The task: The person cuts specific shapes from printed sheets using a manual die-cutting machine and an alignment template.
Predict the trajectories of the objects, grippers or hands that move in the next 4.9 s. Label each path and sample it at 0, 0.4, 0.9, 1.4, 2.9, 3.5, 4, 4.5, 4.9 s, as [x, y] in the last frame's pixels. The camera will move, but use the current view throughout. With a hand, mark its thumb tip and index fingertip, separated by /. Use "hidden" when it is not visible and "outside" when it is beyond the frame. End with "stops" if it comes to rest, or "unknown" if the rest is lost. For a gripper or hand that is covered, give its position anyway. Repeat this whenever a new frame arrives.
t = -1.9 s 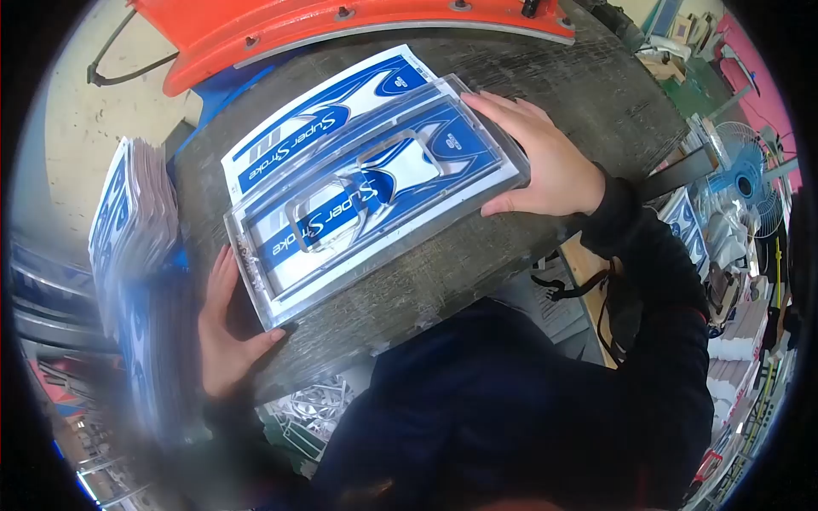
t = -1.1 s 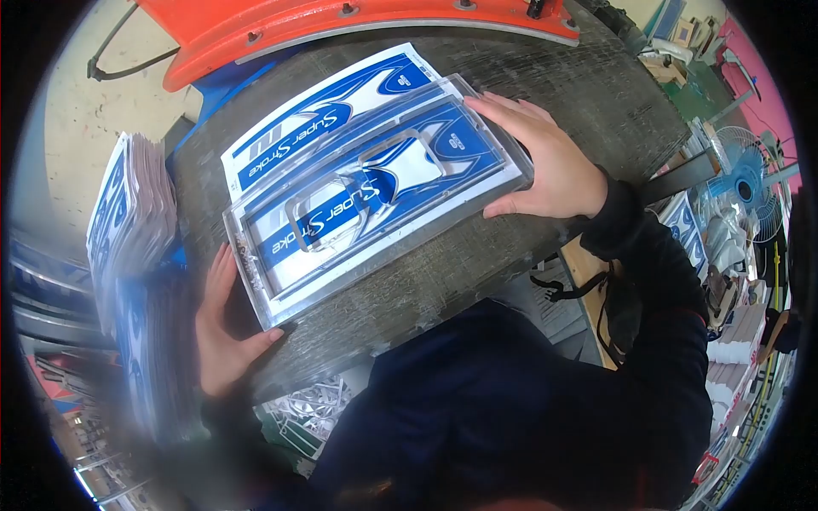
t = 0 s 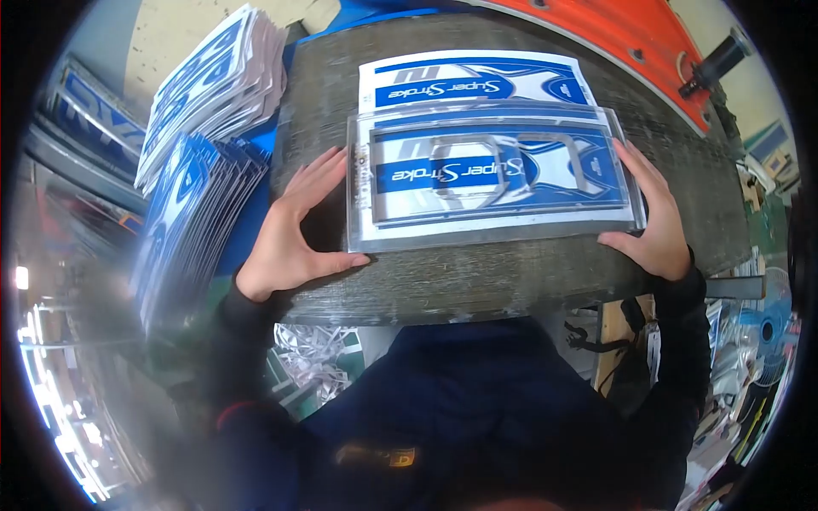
clear acrylic die template: [492, 176] [491, 175] [491, 175] [493, 174] [442, 182] stops
orange press swing head: [613, 32] [613, 32] [613, 32] [613, 32] [566, 41] [515, 120] [486, 110] [482, 105] [472, 94]
left hand: [360, 260]/[348, 159] [360, 263]/[348, 160] [360, 263]/[349, 159] [354, 259]/[350, 166] [431, 304]/outside [125, 161]/[67, 119] [135, 171]/[93, 170] [148, 176]/[99, 170] [235, 334]/[60, 206]

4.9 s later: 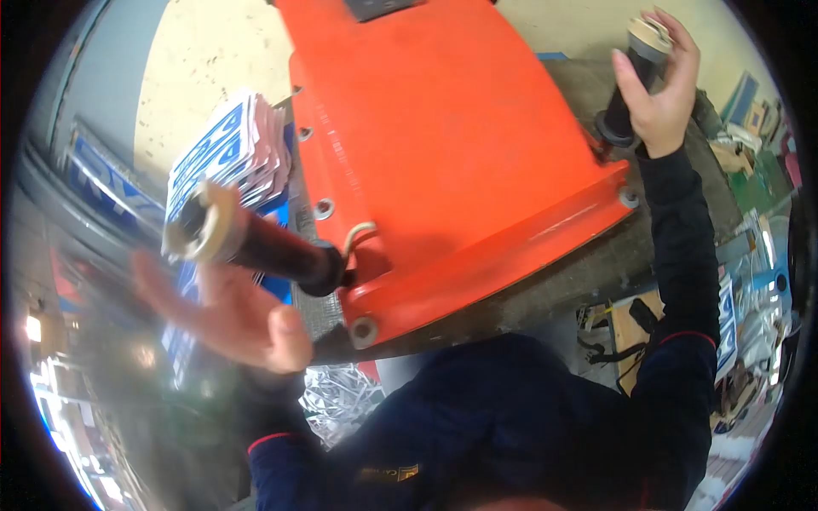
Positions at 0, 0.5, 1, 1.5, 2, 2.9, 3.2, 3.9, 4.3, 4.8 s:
clear acrylic die template: [427, 230] [427, 230] [427, 230] [427, 230] [461, 202] [615, 90] [641, 117] [641, 117] [627, 113] [620, 110]
orange press swing head: [441, 153] [472, 103] [490, 50] [491, 25] [501, 60] stops
white-bordered printed sheet: [452, 186] [452, 186] [452, 186] [452, 186] [452, 186] [463, 187] stops
blue SuperStroke cutout: [460, 229] [460, 229] [460, 229] [460, 229] [460, 229] [477, 220] [480, 216] [489, 236] [237, 196] [201, 273]
left hand: [286, 318]/[138, 247] [386, 301]/[319, 201] [390, 304]/[343, 216] [389, 306]/[355, 219] [377, 287]/[331, 193] [388, 259]/[381, 214] [401, 245]/[391, 195] [387, 245]/[387, 240] [199, 255]/[192, 243] [152, 321]/[138, 317]
right hand: [619, 49]/[661, 15] [629, 36]/[663, 2] [636, 28]/[639, 48] [637, 9]/[640, 21] [537, 233]/[532, 179] [640, 175]/[605, 152] [670, 198]/[620, 157] [678, 202]/[619, 158] [679, 205]/[622, 160] [682, 201]/[633, 157]

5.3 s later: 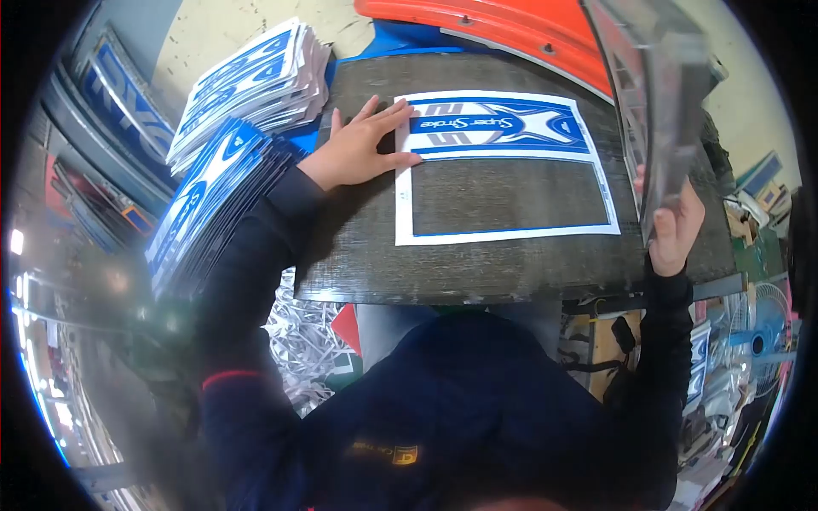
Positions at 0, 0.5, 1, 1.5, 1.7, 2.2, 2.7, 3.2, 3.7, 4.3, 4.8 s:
clear acrylic die template: [654, 102] [524, 115] [497, 151] [496, 155] [494, 155] [509, 163] stops
white-bordered printed sheet: [502, 158] [511, 196] [507, 203] stops
blue SuperStroke cutout: [498, 125] [509, 162] stops
left hand: [414, 162]/[408, 114] [412, 203]/[412, 142] [406, 213]/[391, 120] [400, 213]/[391, 128] [401, 213]/[391, 128] [398, 217]/[393, 133] [404, 213]/[393, 132] [405, 212]/[391, 132] [402, 211]/[390, 132] [399, 215]/[391, 131] [394, 216]/[389, 132]
right hand: [658, 211]/[654, 165] [577, 186]/[595, 144] [531, 207]/[551, 162] [531, 212]/[548, 164] [527, 209]/[547, 165] [587, 212]/[604, 141] [583, 209]/[599, 142] unknown

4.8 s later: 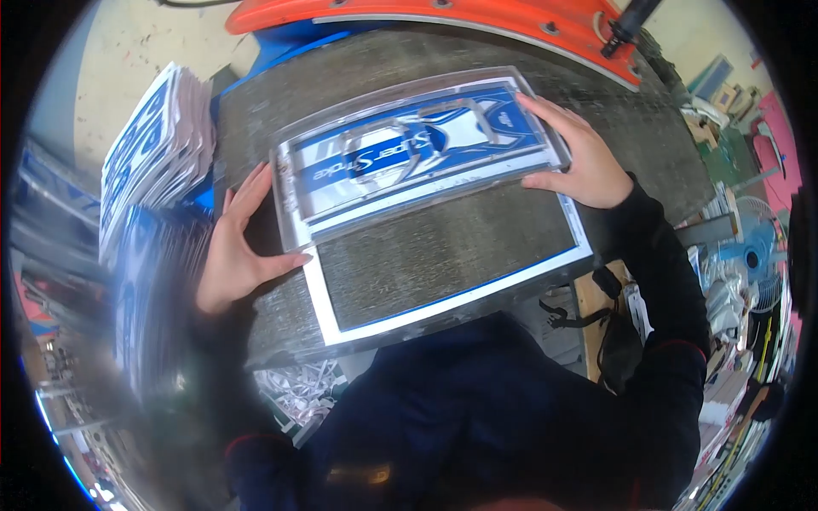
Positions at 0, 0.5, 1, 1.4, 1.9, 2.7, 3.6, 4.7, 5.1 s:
orange press swing head: [460, 13] [460, 13] [460, 13] [460, 13] [460, 13] [460, 13] outside [345, 137] [348, 150]

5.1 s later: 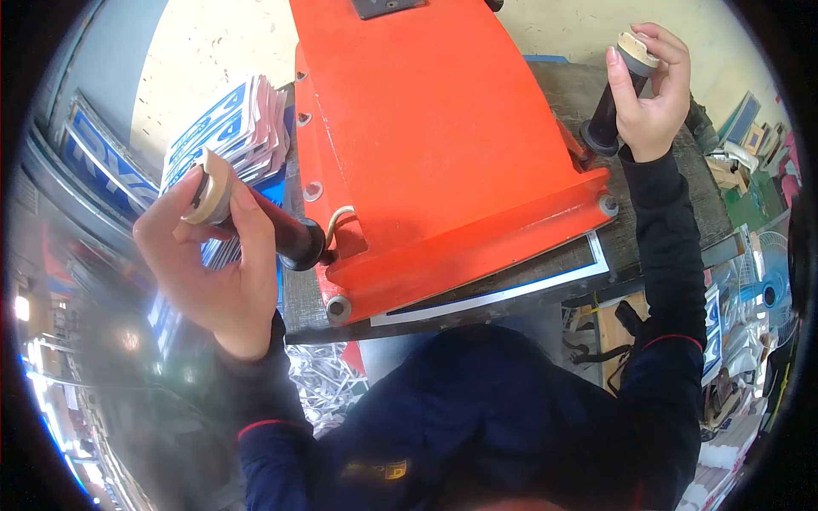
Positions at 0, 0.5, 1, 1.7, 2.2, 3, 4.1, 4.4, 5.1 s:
clear acrylic die template: [463, 170] [463, 170] [463, 170] [463, 170] [463, 170] [453, 172] [613, 83] [615, 88] [613, 93]
orange press swing head: [428, 153] [424, 149] [484, 127] [494, 55] [493, 30] [473, 36] stops
left hand: [242, 186]/[191, 170] [250, 200]/[170, 169] [356, 230]/[303, 145] [375, 249]/[333, 156] [376, 250]/[334, 156] [376, 254]/[336, 155] [386, 182]/[373, 150] [385, 173]/[376, 158] [404, 168]/[403, 156]
right hand: [612, 50]/[640, 36] [616, 50]/[644, 27] [644, 28]/[672, 15] [647, 38]/[637, 48] [644, 21]/[647, 30] [492, 215]/[497, 168] [648, 138]/[599, 112] stops

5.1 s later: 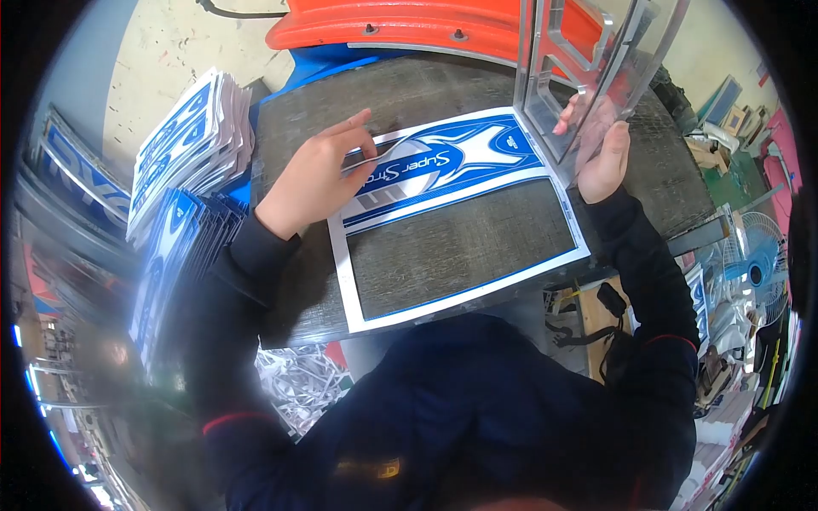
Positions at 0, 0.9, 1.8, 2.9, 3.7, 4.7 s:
clear acrylic die template: [588, 74] [589, 75] [619, 64] [627, 99] [640, 108] [485, 95]
blue SuperStroke cutout: [441, 165] [250, 110] [165, 244] stops
white-bordered printed sheet: hidden hidden [134, 186] [171, 143] [196, 76] [426, 160]
left hand: [368, 160]/[366, 148] [196, 190]/[198, 186] [337, 280]/[316, 211] [152, 159]/[148, 150] [170, 92]/[168, 96] [343, 241]/[328, 173]
right hand: [627, 125]/[574, 100] [628, 125]/[576, 97] [677, 151]/[618, 95] [676, 178]/[629, 134] [679, 180]/[624, 131] [547, 186]/[560, 133]

